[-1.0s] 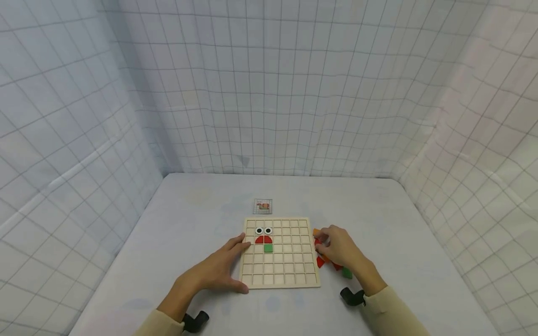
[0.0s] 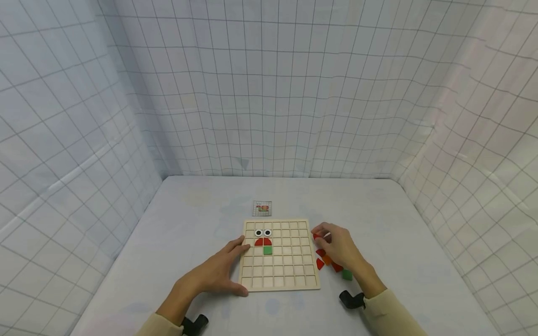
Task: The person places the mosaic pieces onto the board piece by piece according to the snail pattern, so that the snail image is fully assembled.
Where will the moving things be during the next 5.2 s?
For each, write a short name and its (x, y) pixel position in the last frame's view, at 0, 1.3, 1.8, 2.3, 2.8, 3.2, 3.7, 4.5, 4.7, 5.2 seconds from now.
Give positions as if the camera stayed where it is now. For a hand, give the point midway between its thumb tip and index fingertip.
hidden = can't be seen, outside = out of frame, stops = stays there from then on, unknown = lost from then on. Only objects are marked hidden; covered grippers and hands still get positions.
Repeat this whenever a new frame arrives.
red quarter-circle tile: (317, 236) (284, 257) (279, 253) (274, 256) (269, 260) stops
right hand: (305, 238) (271, 259) (267, 254) (263, 257) (258, 262) (259, 264) (258, 264) (269, 258) (281, 253) (309, 249)

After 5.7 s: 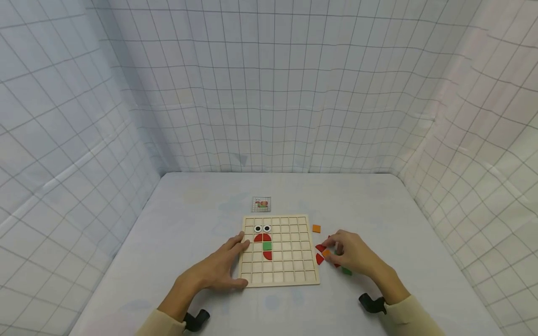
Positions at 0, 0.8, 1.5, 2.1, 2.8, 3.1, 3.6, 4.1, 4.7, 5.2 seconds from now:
green square tile: (338, 254) (338, 254) (338, 254) (339, 252) (323, 247) (305, 248) (286, 253) (279, 256) stops
right hand: (316, 252) (311, 251) (318, 254) (325, 253) (308, 247) (292, 250) (275, 256) (269, 260) (265, 259) (272, 257)

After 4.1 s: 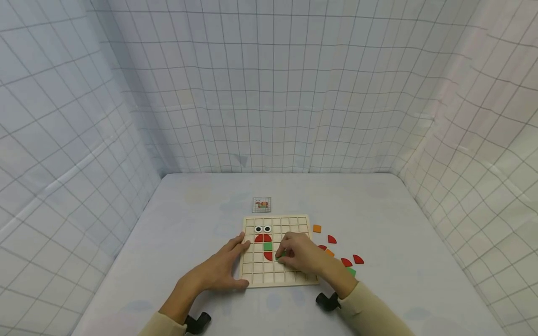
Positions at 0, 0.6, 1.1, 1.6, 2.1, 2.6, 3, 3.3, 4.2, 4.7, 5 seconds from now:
green square tile: (351, 273) (351, 273) (351, 273) (351, 273) (351, 272) (351, 272) (347, 268) (345, 268) (341, 269) (328, 261) (315, 256)
right hand: (270, 260) (266, 260) (273, 258) (296, 261) (325, 266) (338, 273) (337, 270) (336, 270) (332, 271) (321, 262) (306, 258)

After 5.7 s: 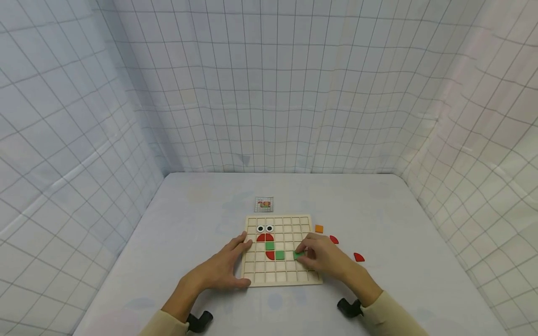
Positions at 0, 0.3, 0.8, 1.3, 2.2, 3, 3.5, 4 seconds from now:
right hand: (289, 257) (287, 257) (283, 258) (281, 258) (291, 254) (311, 253) stops

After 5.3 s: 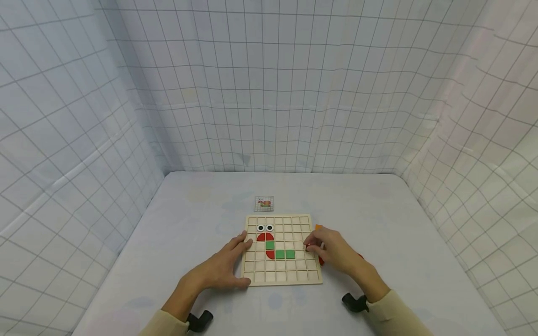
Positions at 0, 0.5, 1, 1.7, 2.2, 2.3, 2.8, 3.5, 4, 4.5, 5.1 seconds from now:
red quarter-circle tile: (309, 246) (300, 252) stops
red quarter-circle tile: (334, 239) (334, 239) (334, 239) (334, 239) (334, 239) (334, 239) (334, 239) (333, 238) (332, 238) (329, 235) (308, 231)
right hand: (298, 248) (289, 250) (289, 252) (289, 253) (298, 248) (303, 247) (321, 241) (322, 241) (320, 241) (317, 238) (297, 231)

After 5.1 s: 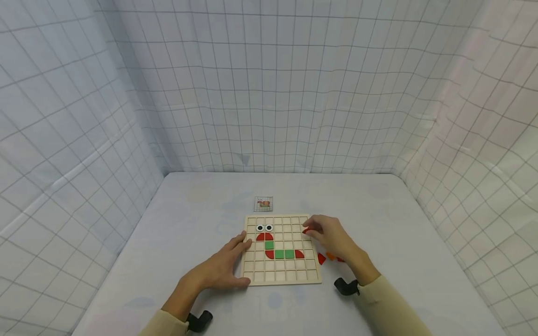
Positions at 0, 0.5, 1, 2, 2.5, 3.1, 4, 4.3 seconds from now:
red quarter-circle tile: (307, 231) (287, 232) (279, 235) stops
right hand: (297, 231) (277, 233) (270, 232) (270, 234) (282, 236) (305, 252) (312, 259) (312, 257)

